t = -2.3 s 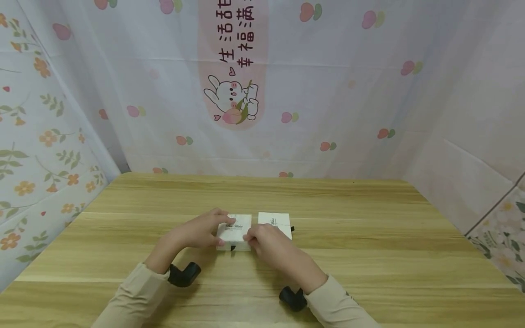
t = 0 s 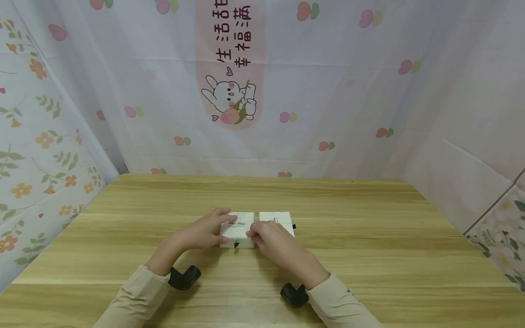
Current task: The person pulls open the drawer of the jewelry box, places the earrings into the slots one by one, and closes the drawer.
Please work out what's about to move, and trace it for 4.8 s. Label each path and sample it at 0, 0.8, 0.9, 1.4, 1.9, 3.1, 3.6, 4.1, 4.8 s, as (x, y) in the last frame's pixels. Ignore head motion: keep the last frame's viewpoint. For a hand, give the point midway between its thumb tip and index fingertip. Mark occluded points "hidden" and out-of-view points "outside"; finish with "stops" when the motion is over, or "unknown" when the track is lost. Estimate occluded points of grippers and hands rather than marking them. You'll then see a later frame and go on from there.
white jewelry box: (276, 225) (275, 229) (276, 229) (276, 229) (276, 229) (276, 238) (276, 243) (275, 251) (274, 260)
left hand: (235, 230) (260, 230) (264, 234) (273, 248) (274, 250) (267, 261) (267, 268) (267, 280) (265, 290)
right hand: (253, 239) (273, 220) (276, 218) (282, 214) (283, 217) (284, 228) (284, 234) (284, 242) (281, 263)

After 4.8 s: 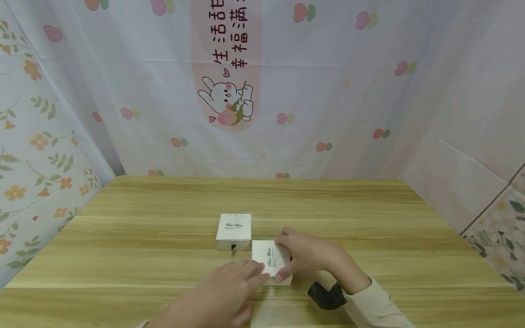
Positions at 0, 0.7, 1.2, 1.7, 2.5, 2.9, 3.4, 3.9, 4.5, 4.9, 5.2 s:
white jewelry box: (271, 261) (266, 266) (254, 268) (241, 269) (232, 273) stops
left hand: (262, 293) (258, 296) (244, 294) (225, 289) (217, 295) (217, 296) (239, 271) (242, 275) stops
right hand: (278, 265) (273, 269) (262, 271) (249, 270) (240, 271) (240, 272) (240, 272) (243, 269) (256, 276) stops

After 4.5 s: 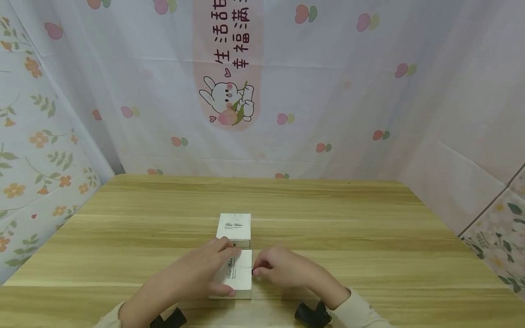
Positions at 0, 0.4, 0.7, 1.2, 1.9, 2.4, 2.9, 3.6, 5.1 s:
left hand: (239, 275) (239, 275) (239, 275) (244, 274) (254, 275) stops
right hand: (255, 276) (255, 276) (255, 276) (256, 277) (257, 277) (260, 276) (263, 277) (267, 276) (254, 275)

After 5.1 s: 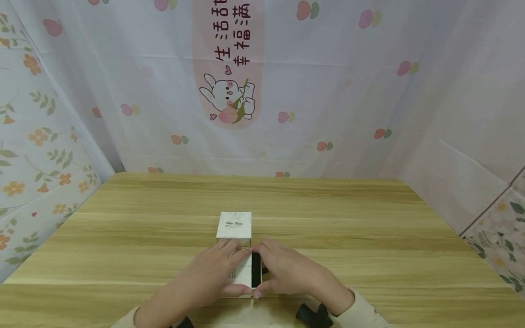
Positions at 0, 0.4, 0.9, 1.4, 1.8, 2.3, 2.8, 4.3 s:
black-lined jewelry box drawer: (257, 272) (258, 272) (259, 273) (261, 273) (262, 272) (262, 273) (264, 272) (273, 273)
right hand: (255, 273) (256, 274) (260, 274) (263, 274) (264, 274) (266, 274) (271, 274) (285, 274)

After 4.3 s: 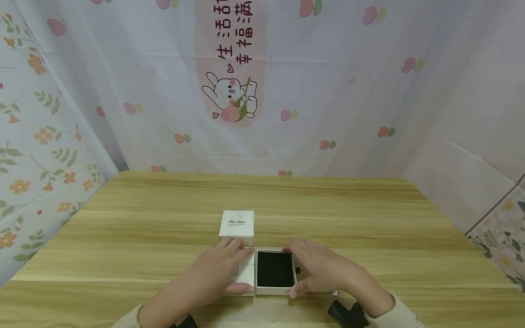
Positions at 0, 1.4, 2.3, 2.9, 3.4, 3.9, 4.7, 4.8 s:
left hand: (257, 270) (258, 268) (270, 270) stops
right hand: (287, 273) (289, 273) (288, 274) (288, 273) (292, 267) (329, 282) (332, 290) (333, 290)

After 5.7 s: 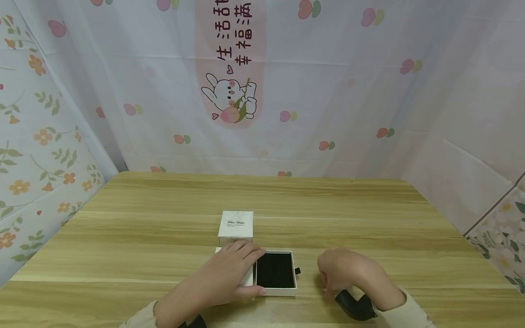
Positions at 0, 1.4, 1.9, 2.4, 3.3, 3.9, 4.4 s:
small silver earring: hidden (299, 258) (284, 261) (280, 265) (273, 265) stops
right hand: (336, 295) (304, 261) (291, 264) (288, 267) (279, 267) stops

